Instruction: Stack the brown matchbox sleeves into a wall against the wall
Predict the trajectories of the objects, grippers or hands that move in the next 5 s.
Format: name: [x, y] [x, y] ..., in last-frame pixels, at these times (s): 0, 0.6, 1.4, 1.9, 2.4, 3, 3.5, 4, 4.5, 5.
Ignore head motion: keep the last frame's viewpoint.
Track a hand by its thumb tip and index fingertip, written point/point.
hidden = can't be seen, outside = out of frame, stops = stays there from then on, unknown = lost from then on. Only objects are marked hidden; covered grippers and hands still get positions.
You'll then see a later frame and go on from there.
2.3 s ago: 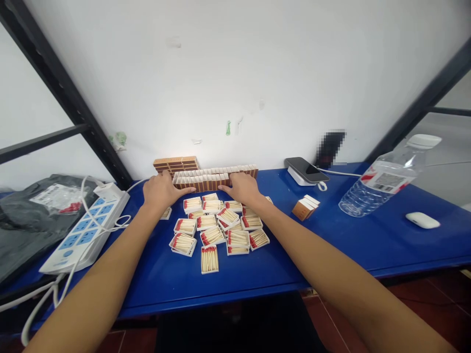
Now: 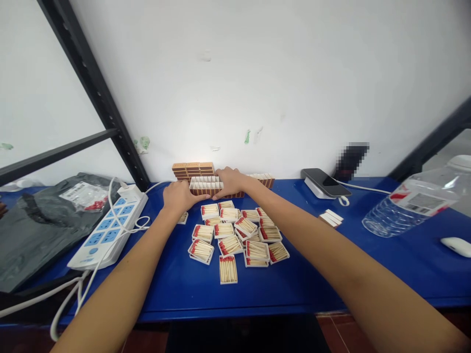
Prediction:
right hand: [214, 200]/[213, 177] [216, 197]/[216, 175] [233, 196]/[250, 195] [232, 197]/[234, 174] [232, 197]/[232, 177] [241, 196]/[252, 195] [229, 195]/[246, 194] stops

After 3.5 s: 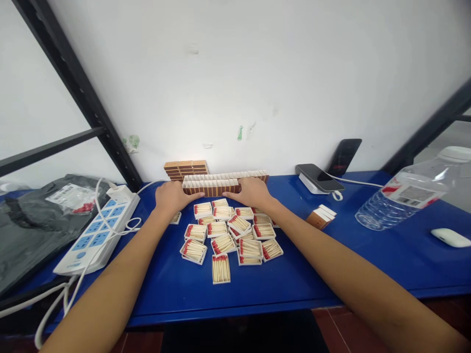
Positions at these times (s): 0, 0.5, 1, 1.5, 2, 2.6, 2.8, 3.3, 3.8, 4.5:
short row of brown matchbox sleeves: [261, 176] [261, 176] [261, 176] [261, 176] [261, 176] [261, 176] [261, 176] [258, 177] [258, 185] [252, 186]
right hand: [222, 193]/[240, 192] [222, 192]/[238, 192] [223, 193]/[241, 192] [223, 193]/[242, 192] [223, 193]/[241, 192] [268, 183]/[277, 173] [262, 185]/[262, 165] [255, 184]/[253, 173] [257, 191]/[251, 182] [248, 196]/[259, 176]

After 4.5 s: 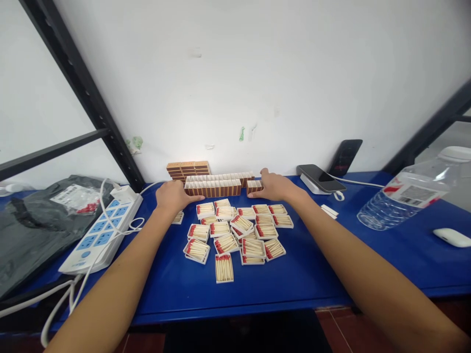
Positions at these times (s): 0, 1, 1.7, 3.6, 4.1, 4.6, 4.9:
left hand: [205, 195]/[183, 195] [204, 196]/[183, 195] [204, 196]/[182, 195] [192, 170]/[191, 179] [190, 168]/[194, 179] [207, 188]/[196, 179] [205, 194]/[191, 180]
right hand: [250, 196]/[261, 177] [242, 194]/[252, 175] [242, 198]/[242, 169] unknown

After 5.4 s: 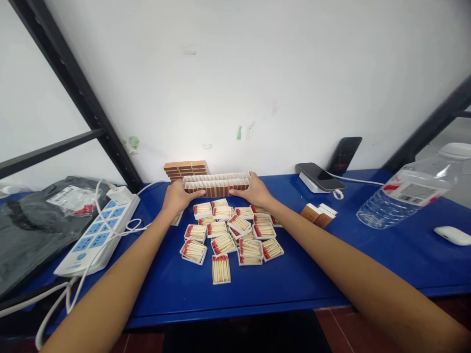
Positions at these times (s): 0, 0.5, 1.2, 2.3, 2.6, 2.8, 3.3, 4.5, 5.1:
right hand: [229, 192]/[243, 176] [230, 191]/[242, 177] [232, 192]/[244, 173] [250, 194]/[250, 184] [246, 196]/[242, 176] [243, 196]/[236, 177] [242, 195]/[236, 179] [237, 191]/[236, 179] [239, 189]/[242, 181]

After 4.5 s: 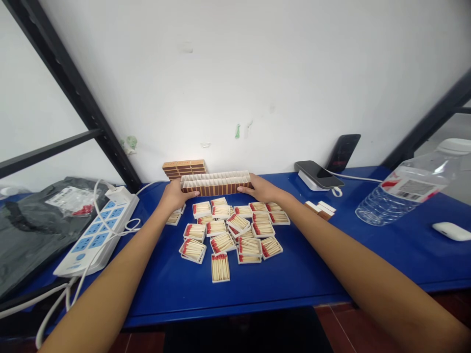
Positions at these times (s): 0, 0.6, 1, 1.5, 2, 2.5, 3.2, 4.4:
right hand: [236, 190]/[235, 178] [237, 188]/[241, 180] [238, 186]/[244, 180] [249, 164]/[256, 189] [249, 161]/[249, 188] [250, 162]/[249, 185] [247, 165]/[252, 191] [244, 167]/[250, 192]

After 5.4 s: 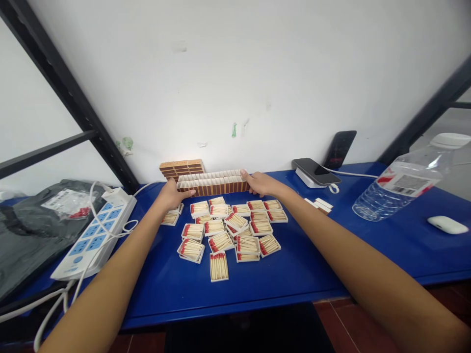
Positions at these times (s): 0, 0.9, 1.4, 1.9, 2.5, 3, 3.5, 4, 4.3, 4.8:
small bunch of brown matchbox sleeves: [323, 205] hidden hidden [287, 187] [268, 184] [271, 184] [276, 185] [279, 185] stops
single brown matchbox sleeve: [311, 203] hidden hidden [283, 190] [267, 184] [268, 184] [269, 185] [251, 179] [235, 191] [236, 192]
left hand: [198, 194]/[187, 182] [197, 194]/[188, 182] [194, 188]/[186, 175] [186, 177]/[179, 167] [174, 170]/[175, 166] [188, 176]/[189, 174] [199, 181]/[198, 182] [225, 194]/[221, 179] [236, 201]/[233, 187] [236, 203]/[235, 186]
right hand: [238, 170]/[249, 192] [247, 167]/[260, 183] unknown

